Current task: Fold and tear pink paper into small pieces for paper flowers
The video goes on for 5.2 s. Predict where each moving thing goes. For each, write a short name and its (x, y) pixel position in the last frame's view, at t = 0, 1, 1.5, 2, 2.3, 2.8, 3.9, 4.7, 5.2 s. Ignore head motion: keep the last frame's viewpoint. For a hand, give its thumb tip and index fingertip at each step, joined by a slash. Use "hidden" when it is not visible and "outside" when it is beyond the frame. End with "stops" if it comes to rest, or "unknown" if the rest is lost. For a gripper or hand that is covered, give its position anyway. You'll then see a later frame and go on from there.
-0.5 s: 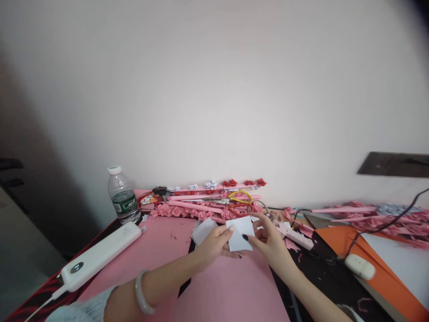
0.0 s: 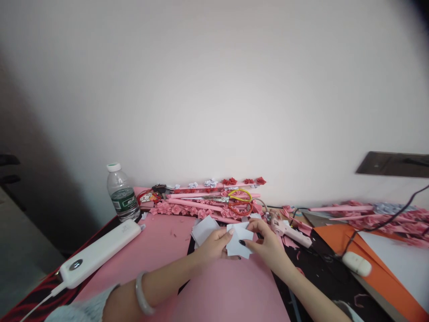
stack of white paper squares: (239, 240) (234, 233) (236, 233) (235, 257) (237, 258) (237, 258) (237, 258) (238, 263) (241, 264)
white paper square: hidden hidden hidden (209, 218) (211, 229) (212, 229) (224, 232) (208, 219) (209, 216)
left hand: (234, 229)/(242, 235) (236, 235)/(239, 232) (234, 227)/(233, 238) (207, 214)/(204, 219) (207, 230)/(207, 231) (211, 230)/(212, 230) (222, 236)/(223, 235) (206, 222)/(205, 223) (196, 221)/(205, 216)
right hand: (246, 240)/(249, 235) (250, 242)/(240, 246) (253, 236)/(244, 239) (249, 259)/(243, 260) (251, 239)/(241, 230) (251, 224)/(243, 222) (239, 227)/(234, 216) (242, 261)/(232, 246) (247, 256)/(245, 259)

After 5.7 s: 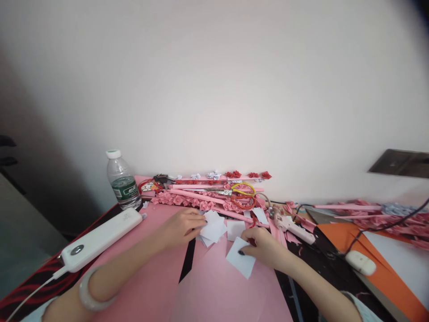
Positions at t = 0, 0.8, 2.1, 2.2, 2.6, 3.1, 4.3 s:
stack of white paper squares: (241, 257) (237, 267) (238, 259) (232, 264) (213, 248) (198, 236) (228, 241)
left hand: (201, 229)/(209, 226) (206, 236)/(213, 226) (227, 260)/(227, 253) unknown
right hand: (246, 250)/(250, 251) (248, 233)/(240, 235) (242, 253)/(248, 252) (238, 254)/(242, 254) (228, 231)/(229, 232) (213, 227)/(216, 227) (248, 230)/(247, 240)

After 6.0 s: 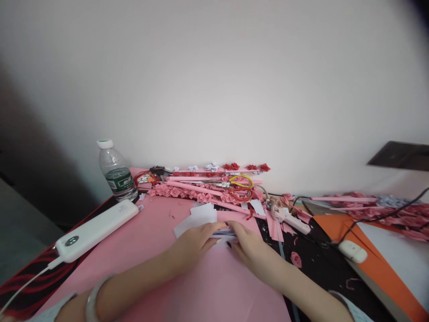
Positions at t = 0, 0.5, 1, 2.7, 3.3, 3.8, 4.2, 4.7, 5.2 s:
stack of white paper squares: (223, 234) (223, 231) (221, 226) (212, 238) (208, 233) (220, 229) (221, 234) stops
loose pile of white paper squares: (203, 216) (203, 216) (203, 216) (197, 211) (231, 209) (220, 215) (219, 218) hidden hidden
left hand: (216, 240)/(227, 228) (218, 241)/(221, 214) (216, 226)/(216, 218) (210, 238)/(216, 240) (208, 233)/(209, 208) (213, 228)/(219, 223) (214, 229)/(213, 234) (210, 223)/(214, 228) (196, 209)/(201, 203)
right hand: (236, 244)/(225, 228) (242, 235)/(227, 228) (249, 225)/(240, 204) (208, 215)/(214, 215) (243, 207)/(244, 215) (232, 228)/(230, 224) (234, 227)/(229, 216) (245, 225)/(248, 230) (261, 208)/(268, 218)

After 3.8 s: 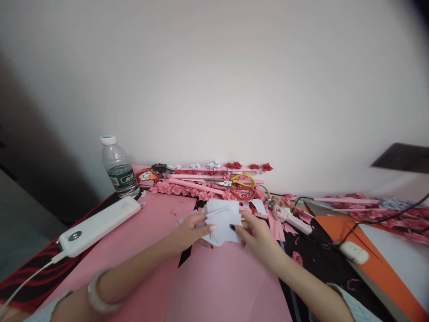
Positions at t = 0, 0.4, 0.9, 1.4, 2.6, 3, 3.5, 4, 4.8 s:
stack of white paper squares: (222, 227) (223, 232) (226, 233) (225, 233) (225, 233) (225, 233) (218, 230) (216, 235) (220, 232)
left hand: (216, 226)/(221, 222) (216, 227)/(215, 232) (212, 221)/(216, 226) (199, 207)/(203, 201) (207, 212)/(208, 208) (200, 208)/(193, 195) (213, 225)/(215, 209) (212, 233)/(213, 228) (214, 241)/(222, 227)
right hand: (235, 226)/(232, 223) (236, 226)/(232, 214) (247, 224)/(251, 228) (264, 207)/(271, 217) (241, 220)/(247, 215) (247, 206)/(250, 212) (228, 217)/(230, 219) (230, 233)/(218, 220) (230, 238)/(224, 221)

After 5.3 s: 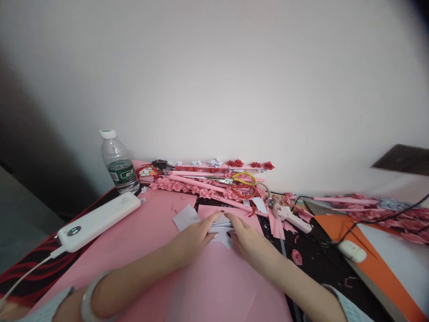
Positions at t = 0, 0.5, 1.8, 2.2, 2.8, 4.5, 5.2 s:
stack of white paper squares: (221, 228) (217, 242) (213, 233) (208, 220) (200, 211) (209, 241) (225, 240)
left hand: (214, 233)/(222, 212) (224, 254)/(230, 219) unknown
right hand: (235, 234)/(224, 217) (232, 239)/(222, 239) (235, 252)/(216, 237) (236, 244)/(220, 226) (228, 235)/(231, 222) (215, 241)/(208, 214) (237, 238)/(235, 243)

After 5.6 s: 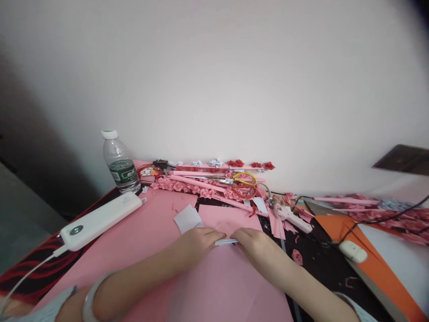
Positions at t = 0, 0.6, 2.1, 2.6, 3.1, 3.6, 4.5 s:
stack of white paper squares: (226, 241) (230, 232) (226, 230) (225, 231) (228, 236) (227, 234) (228, 239)
left hand: (219, 243)/(229, 240) (221, 236)/(226, 214) (221, 236)/(227, 222) (220, 225)/(228, 228) (215, 218)/(226, 228) (218, 231)/(220, 210) (220, 235)/(214, 249)
right hand: (245, 241)/(235, 245) (248, 238)/(235, 228) (242, 234)/(231, 227) (236, 237)/(228, 234) (238, 225)/(243, 245) (240, 235)/(245, 240) (242, 240)/(234, 232)

